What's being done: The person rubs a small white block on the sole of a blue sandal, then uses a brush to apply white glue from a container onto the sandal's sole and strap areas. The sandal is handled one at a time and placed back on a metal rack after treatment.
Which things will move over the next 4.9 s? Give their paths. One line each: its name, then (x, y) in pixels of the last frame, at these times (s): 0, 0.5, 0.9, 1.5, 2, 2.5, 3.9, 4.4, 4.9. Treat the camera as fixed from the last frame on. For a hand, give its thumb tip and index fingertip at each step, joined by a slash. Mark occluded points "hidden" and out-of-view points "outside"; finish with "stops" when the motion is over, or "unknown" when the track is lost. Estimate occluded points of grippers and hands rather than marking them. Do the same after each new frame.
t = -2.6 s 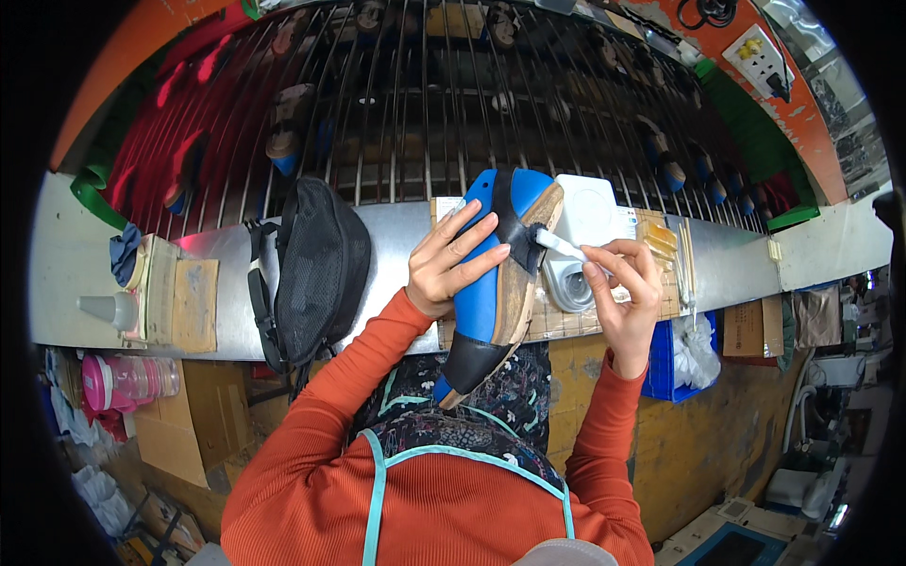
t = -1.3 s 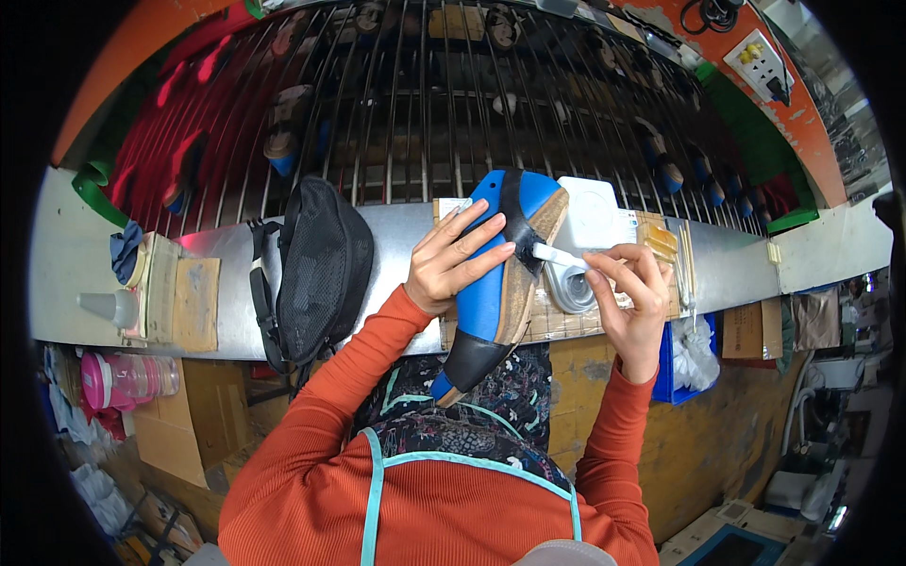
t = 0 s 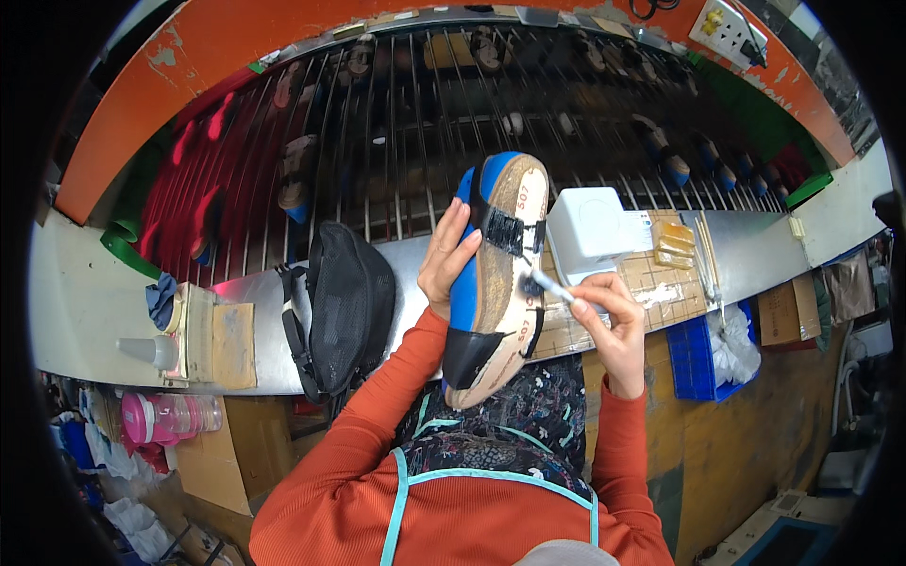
black-strapped sandal on blue last: (495, 276) (501, 274) (501, 279) (502, 277) (505, 278) (501, 272) (494, 254) stops
white glue brush with black bristles: (563, 294) (558, 304) (557, 282) (562, 279) (567, 277) (562, 276) (559, 263) (554, 277) (556, 289)
left hand: (491, 250)/(480, 232) (497, 258)/(497, 240) (496, 264)/(502, 247) (492, 264)/(503, 250) (494, 261)/(504, 247) (491, 253)/(501, 237) (480, 228)/(481, 212) (482, 227)/(485, 211) (494, 234)/(473, 212)
right hand: (575, 302)/(572, 288) (565, 317)/(569, 302) (568, 303)/(572, 284) (573, 295)/(577, 277) (575, 289)/(578, 271) (577, 284)/(575, 272) (576, 276)/(574, 258) (571, 286)/(568, 271) (563, 288)/(562, 273)

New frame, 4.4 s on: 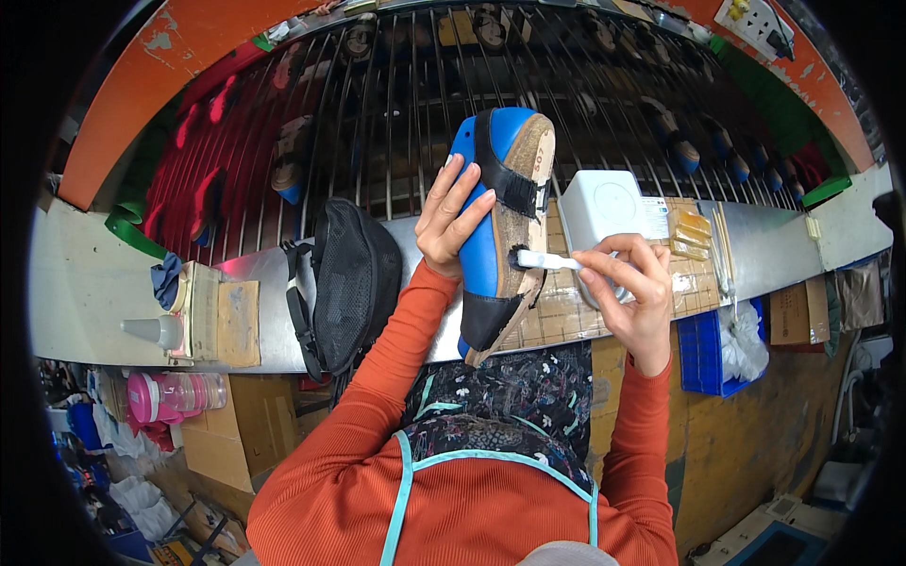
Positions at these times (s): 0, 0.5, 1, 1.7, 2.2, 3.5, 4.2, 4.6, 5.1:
black-strapped sandal on blue last: (505, 233) (505, 238) (508, 244) (510, 231) (505, 244) (516, 219) (526, 220) (527, 213) (517, 210)
white glue brush with black bristles: (566, 262) (568, 275) (585, 271) (632, 320) (628, 294) (578, 271) (579, 299) (580, 304) (572, 308)
left hand: (493, 207)/(496, 190) (505, 214)/(484, 190) (537, 256)/(479, 191) (498, 203)/(493, 186) (498, 219)/(494, 196) (508, 196)/(506, 173) (512, 195)/(514, 166) (514, 197)/(514, 163) (501, 205)/(498, 161)
right hand: (584, 273)/(581, 256) (575, 274)/(575, 258) (598, 276)/(605, 255) (637, 333)/(642, 326) (640, 307)/(641, 301) (584, 290)/(593, 275) (578, 311)/(588, 297) (583, 306)/(590, 294) (575, 323)/(579, 308)

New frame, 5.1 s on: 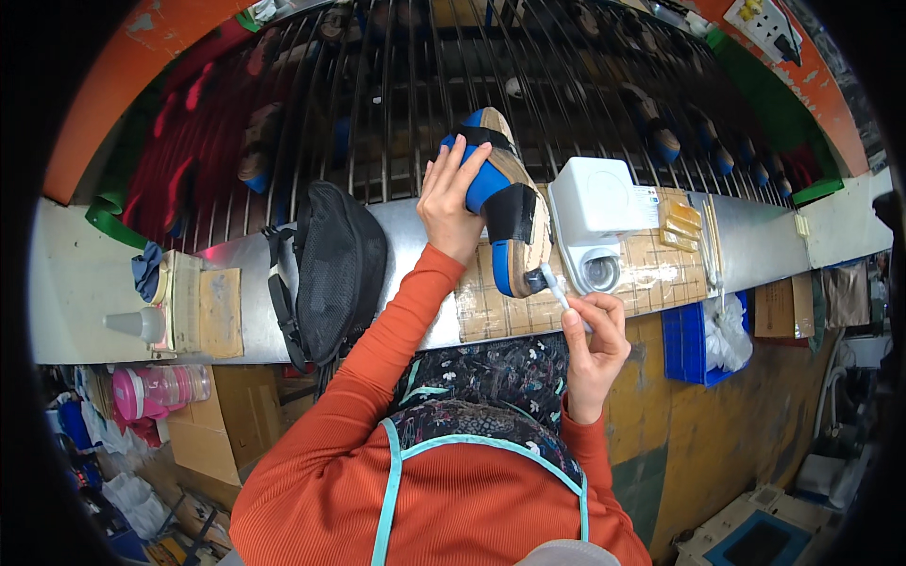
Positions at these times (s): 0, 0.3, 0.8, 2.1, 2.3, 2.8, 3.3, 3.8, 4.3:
black-strapped sandal on blue last: (507, 195) (503, 194) (499, 193) (516, 223) (518, 230) (517, 262) (520, 280) (528, 287) (530, 289)
white glue brush with black bristles: (562, 297) (561, 282) (562, 279) (561, 218) (559, 218) (559, 238) (569, 248) (564, 227) (571, 239)
left hand: (490, 190)/(489, 145) (488, 190)/(487, 146) (486, 190)/(486, 146) (507, 274)/(508, 226) (507, 297)/(524, 248) (502, 337)/(536, 289) (504, 350)/(536, 309) (509, 357)/(536, 312) (510, 359)/(537, 310)
right hand: (565, 312)/(570, 298) (565, 299)/(571, 285) (564, 290)/(571, 276) (562, 227)/(562, 210) (563, 226)/(562, 209) (560, 244)/(559, 226) (571, 252)/(569, 237) (577, 235)/(576, 221) (576, 245)/(575, 229)

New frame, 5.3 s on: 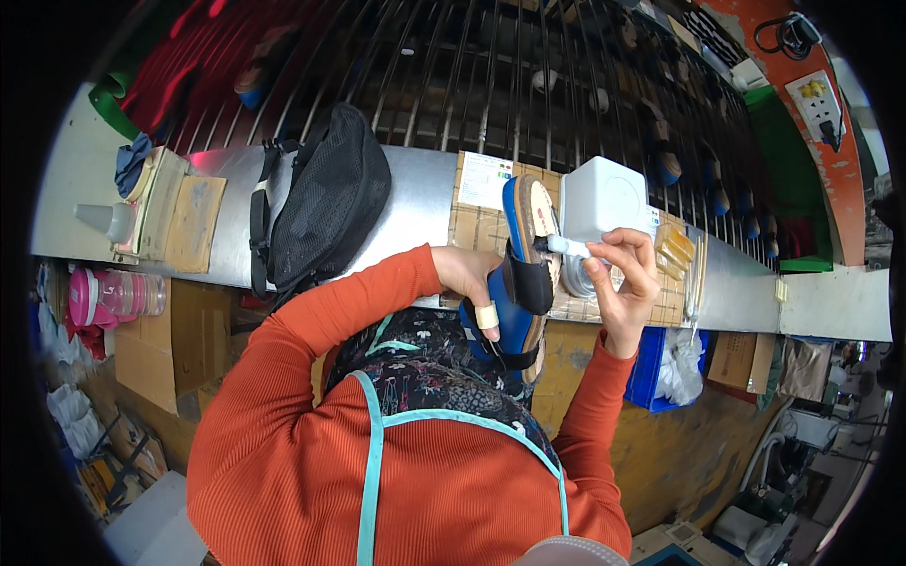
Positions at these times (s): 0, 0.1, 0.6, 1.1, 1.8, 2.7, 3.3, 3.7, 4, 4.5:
black-strapped sandal on blue last: (520, 280) (519, 278) (520, 279) (507, 282) (420, 202) (516, 244) (507, 238) (510, 240) (513, 243) (512, 250)
white glue brush with black bristles: (583, 250) (584, 253) (589, 256) (571, 262) (606, 284) (568, 252) (579, 212) (587, 216) (587, 224) (589, 240)
left hand: (490, 340)/(525, 312) (490, 339)/(527, 312) (485, 339)/(524, 312) (472, 348)/(516, 323) (365, 133)/(484, 164) (491, 205)/(517, 224) (494, 221)/(506, 223) (499, 224)/(511, 222) (503, 221)/(514, 225) (511, 213)/(517, 236)
right hand: (586, 259)/(590, 246) (584, 260)/(590, 247) (593, 263)/(597, 249) (578, 269)/(586, 256) (614, 296)/(616, 293) (574, 267)/(586, 248) (582, 231)/(594, 212) (592, 229)/(599, 214) (590, 237)/(597, 223) (591, 252)/(597, 235)

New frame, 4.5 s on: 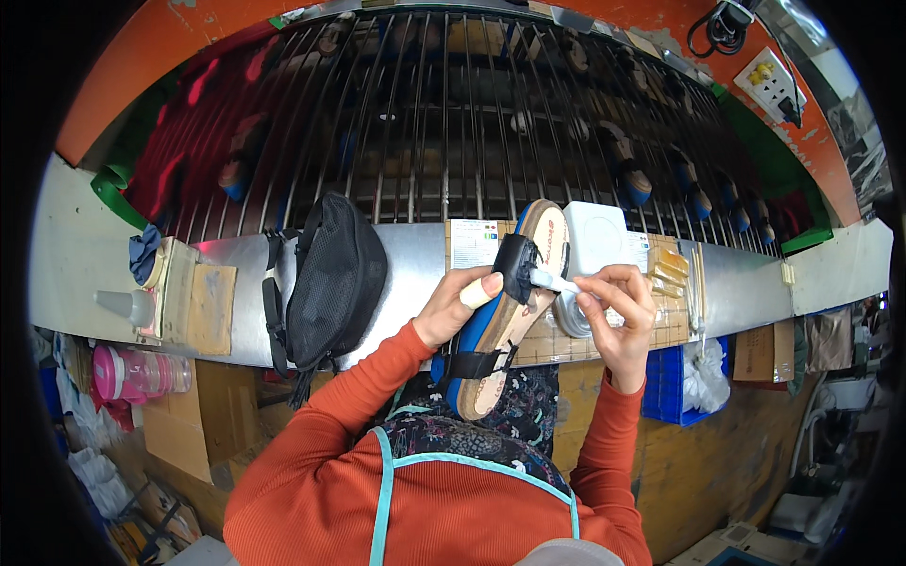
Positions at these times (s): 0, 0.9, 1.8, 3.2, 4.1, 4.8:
black-strapped sandal on blue last: (504, 308) (490, 283) (495, 280) (492, 253) (478, 237) (481, 249)
white glue brush with black bristles: (572, 287) (553, 293) (550, 279) (538, 321) (533, 323) (531, 316)
left hand: (495, 277)/(508, 294) (470, 218)/(517, 236) (484, 234)/(502, 257) (479, 195)/(501, 220) (464, 180)/(483, 203) (467, 188)/(482, 205)
right hand: (576, 297)/(579, 281) (562, 301)/(565, 287) (556, 295)/(567, 278) (545, 332)/(547, 318) (538, 336)/(543, 320) (539, 328)/(539, 311)

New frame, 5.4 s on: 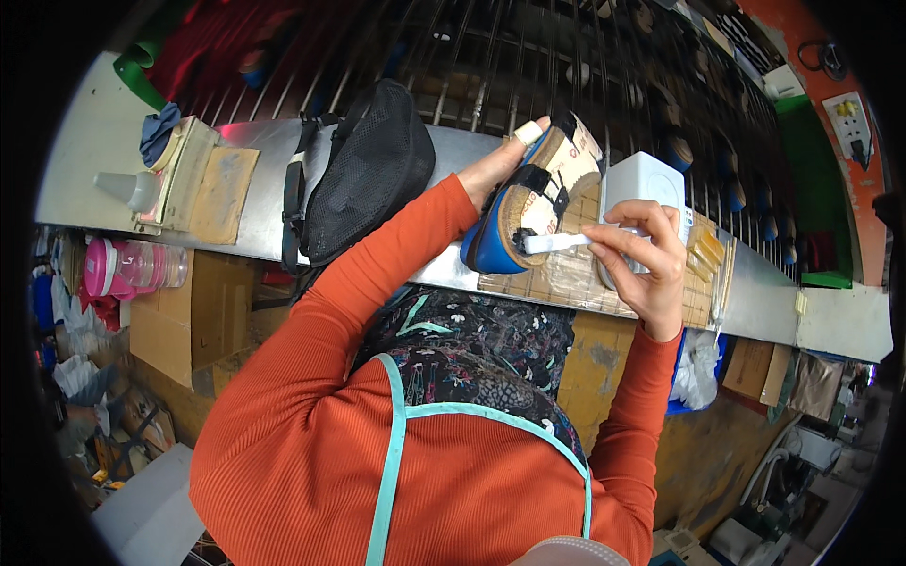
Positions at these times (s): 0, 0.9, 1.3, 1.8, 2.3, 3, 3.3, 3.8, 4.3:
black-strapped sandal on blue last: (535, 195) (497, 226) (528, 142) (637, 178) (588, 125) (532, 57) stops
white glue brush with black bristles: (573, 241) (534, 224) (541, 247) (642, 168) (583, 242) (589, 254) (593, 254) stops
left hand: (544, 122)/(574, 150) (518, 190)/(557, 210) (487, 85)/(547, 108) (508, 119)/(550, 140) (489, 100)/(541, 133) (464, 76)/(483, 74) (479, 89)/(479, 99) (567, 128)/(553, 103) (578, 157)/(587, 135)
right hand: (593, 247)/(590, 228) (558, 223)/(546, 205) (556, 261)/(556, 241) (641, 188)/(651, 171) (589, 246)/(580, 232) (592, 257)/(590, 250) (594, 258)/(595, 249) (597, 263)/(594, 255) (596, 261)/(581, 262)

